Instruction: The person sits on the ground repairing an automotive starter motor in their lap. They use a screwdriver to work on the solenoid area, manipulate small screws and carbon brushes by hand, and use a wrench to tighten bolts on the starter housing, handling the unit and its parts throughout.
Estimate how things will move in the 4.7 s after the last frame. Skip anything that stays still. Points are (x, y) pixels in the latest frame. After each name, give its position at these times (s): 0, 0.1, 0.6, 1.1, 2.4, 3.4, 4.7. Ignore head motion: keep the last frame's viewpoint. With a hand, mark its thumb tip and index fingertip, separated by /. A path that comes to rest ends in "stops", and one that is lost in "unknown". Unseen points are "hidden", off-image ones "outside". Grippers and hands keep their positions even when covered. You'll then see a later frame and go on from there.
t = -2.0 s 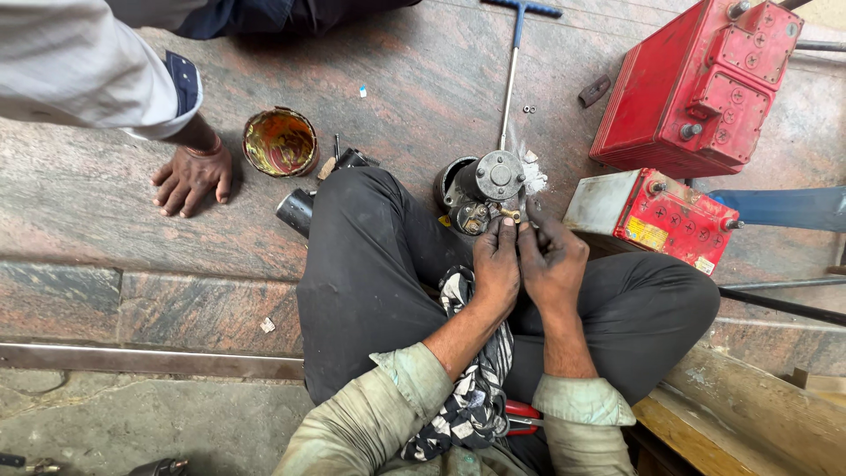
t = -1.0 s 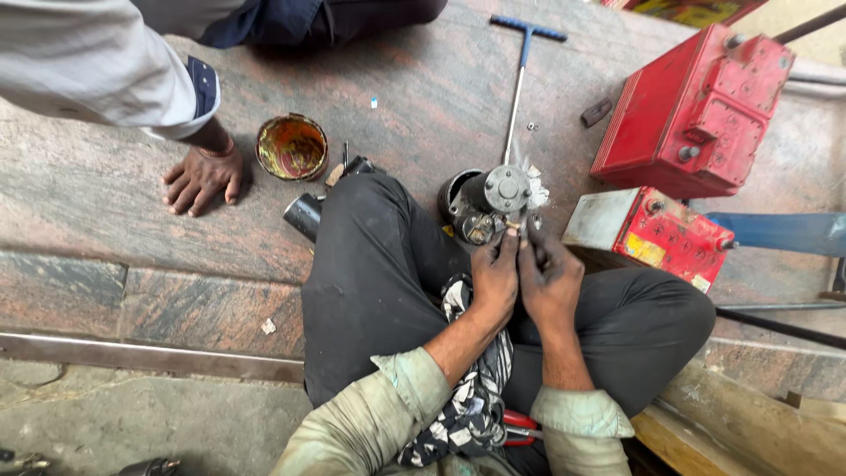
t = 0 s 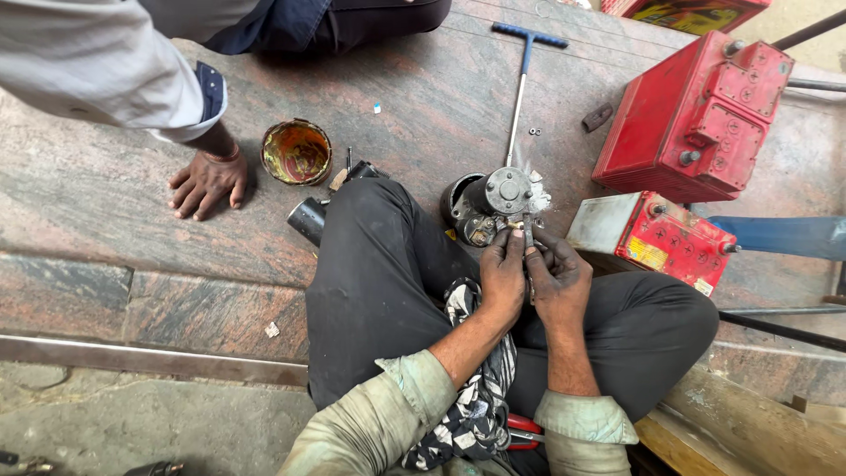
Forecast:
thin flat metal file: (529, 243) (532, 241) (527, 235) (525, 240) (529, 237) (530, 240) (534, 225)

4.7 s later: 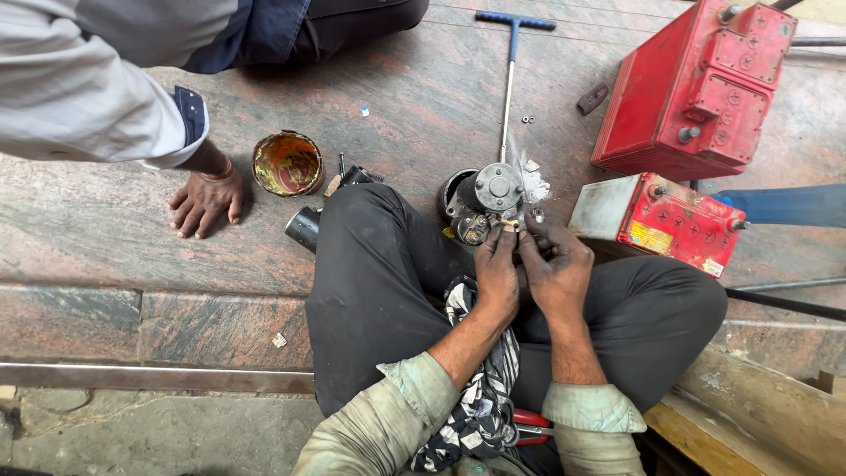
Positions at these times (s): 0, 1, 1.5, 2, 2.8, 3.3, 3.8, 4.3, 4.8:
thin flat metal file: (522, 222) (557, 261) (557, 198) (550, 217) (535, 222) (546, 227) (522, 236) stops
right hand: (524, 236)/(530, 218) (536, 252)/(535, 230) (528, 218)/(533, 215) (529, 226)/(524, 222) (530, 234)/(520, 224) (529, 231)/(531, 225) (522, 259)/(525, 235) (522, 264)/(525, 234) (518, 254)/(526, 234)

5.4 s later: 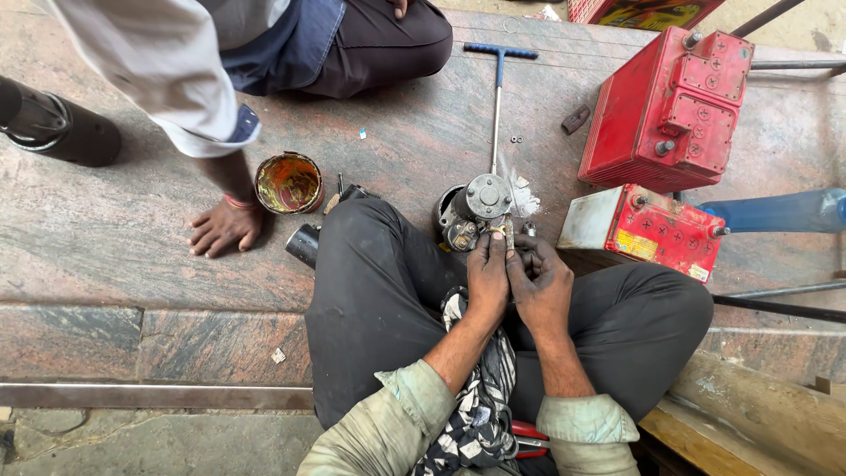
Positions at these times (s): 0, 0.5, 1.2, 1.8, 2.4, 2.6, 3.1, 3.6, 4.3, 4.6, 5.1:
thin flat metal file: (510, 241) (510, 231) (508, 234) (508, 245) (508, 243) (510, 242) (510, 238) (506, 237) (507, 249) (512, 283) (508, 433)
left hand: (496, 235)/(513, 238) (497, 234)/(511, 237) (498, 235)/(515, 238) (499, 235)/(516, 239) (497, 235)/(516, 237) (500, 233)/(517, 240) (500, 233)/(515, 236) (499, 234)/(516, 235) (500, 233)/(517, 237) (498, 234)/(515, 235) (513, 266)/(504, 256)
right hand: (512, 253)/(515, 239) (512, 236)/(518, 214) (511, 250)/(516, 231) (514, 254)/(519, 236) (512, 257)/(518, 236) (515, 252)/(521, 233) (517, 247)/(522, 231) (515, 243)/(517, 237) (515, 253)/(517, 246) (513, 261)/(515, 253) (529, 456)/(522, 438)

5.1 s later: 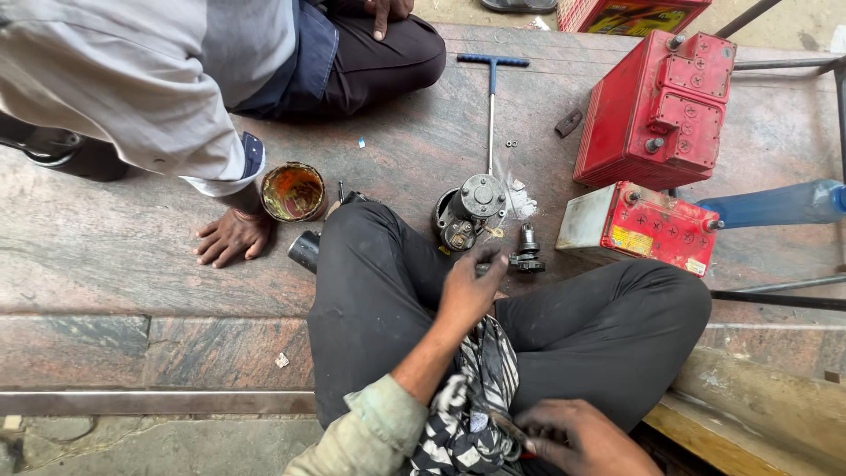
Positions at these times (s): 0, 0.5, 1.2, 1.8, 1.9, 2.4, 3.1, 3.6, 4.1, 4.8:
starter motor: (471, 210) (474, 213) (478, 207) (464, 210) (462, 210) (463, 212) (467, 211) (467, 208) (458, 216) (466, 194)
thin flat metal file: (509, 428) (521, 413) stops
silver ring wrench: hidden (543, 440) (543, 440) (543, 440) (543, 440) (543, 440) (549, 463) outside (625, 404) (561, 260)
left hand: (505, 258)/(498, 250) (481, 253)/(456, 208) (489, 243)/(472, 215) (469, 232)/(445, 218) (465, 232)/(440, 217) (466, 232)/(449, 223) (478, 261)/(453, 221) (467, 250)/(450, 215) (472, 251)/(460, 235) (475, 247)/(488, 241)
right hand: (527, 443)/(520, 427) (511, 250)/(518, 226) (561, 223)/(565, 210) (491, 280)/(493, 257) (485, 289)/(483, 267) (505, 347)/(510, 343) (557, 473)/(561, 452) outside/(617, 468) (738, 337)/(727, 334) (652, 238)/(624, 248)

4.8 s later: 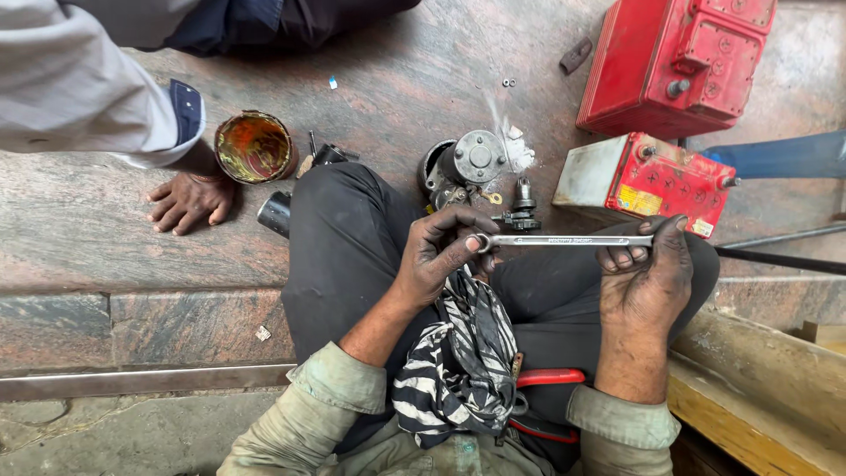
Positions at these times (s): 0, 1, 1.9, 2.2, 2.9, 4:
silver ring wrench: (571, 241) (531, 210) (524, 191) (521, 198) (530, 203) (502, 224)
left hand: (475, 240)/(490, 229) (477, 229)/(433, 158) (477, 205)/(440, 149) (475, 196)/(438, 146) (475, 197)/(443, 149) (469, 195)/(433, 177)
right hand: (686, 225)/(649, 234) (542, 215)/(544, 223) (530, 195)/(527, 182) (523, 198)/(526, 189) (522, 198)/(523, 198) (501, 232)/(502, 239)

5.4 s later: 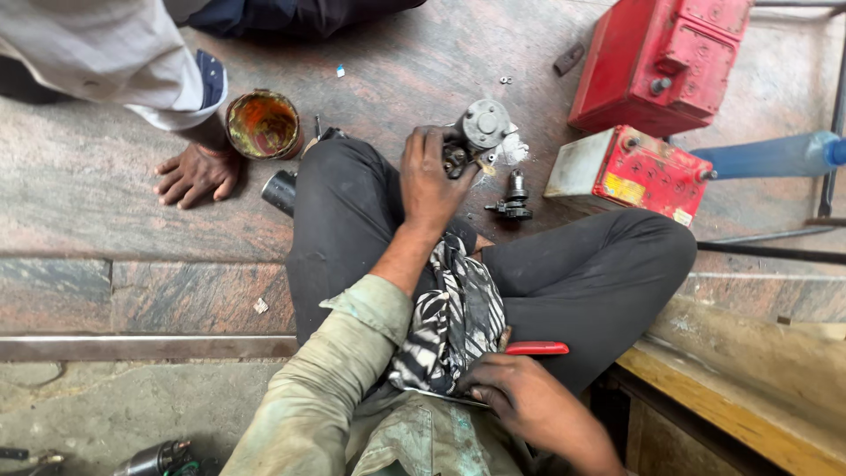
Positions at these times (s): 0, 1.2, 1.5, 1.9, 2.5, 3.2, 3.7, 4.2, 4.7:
starter motor: (472, 138) (485, 133) (477, 129) (478, 127) (479, 128) (490, 132) (492, 135) (487, 132) (487, 130)
left hand: (476, 165)/(449, 134) (494, 168)/(475, 142) (474, 167)/(465, 135) (466, 157)/(465, 136) (470, 162)/(466, 148) (466, 155)/(460, 144) (460, 156)/(458, 137) (471, 141)/(471, 128) (470, 164)/(473, 137)
right hand: (473, 394)/(468, 384) (504, 168)/(499, 163) (485, 183)/(484, 173) (468, 175)/(469, 170) (482, 153)/(474, 155) (487, 150)/(473, 155) (485, 154)/(472, 156) (482, 152)/(468, 159) (486, 149)/(474, 153)

